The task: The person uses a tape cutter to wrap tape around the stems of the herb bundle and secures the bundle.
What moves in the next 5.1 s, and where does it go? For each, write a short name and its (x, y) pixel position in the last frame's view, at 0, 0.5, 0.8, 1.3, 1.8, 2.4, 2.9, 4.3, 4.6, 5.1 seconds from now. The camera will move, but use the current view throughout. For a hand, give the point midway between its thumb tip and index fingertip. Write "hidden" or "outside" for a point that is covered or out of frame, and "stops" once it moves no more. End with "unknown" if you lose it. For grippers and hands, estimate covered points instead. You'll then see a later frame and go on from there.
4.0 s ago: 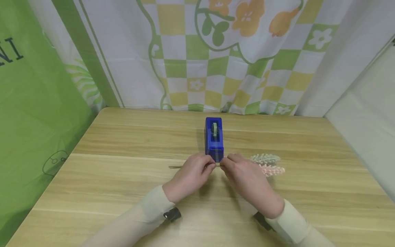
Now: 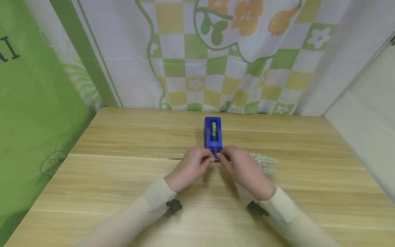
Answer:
left hand: (217, 160) (217, 160) (217, 160) (214, 148) (215, 146) (215, 146) (215, 146) (215, 146) (214, 145) (214, 152)

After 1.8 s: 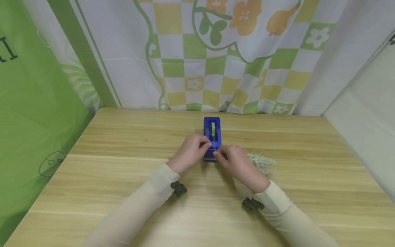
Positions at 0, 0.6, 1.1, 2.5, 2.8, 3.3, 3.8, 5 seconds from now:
left hand: (214, 146) (214, 146) (214, 146) (214, 146) (213, 145) (213, 152) (216, 158) (215, 157)

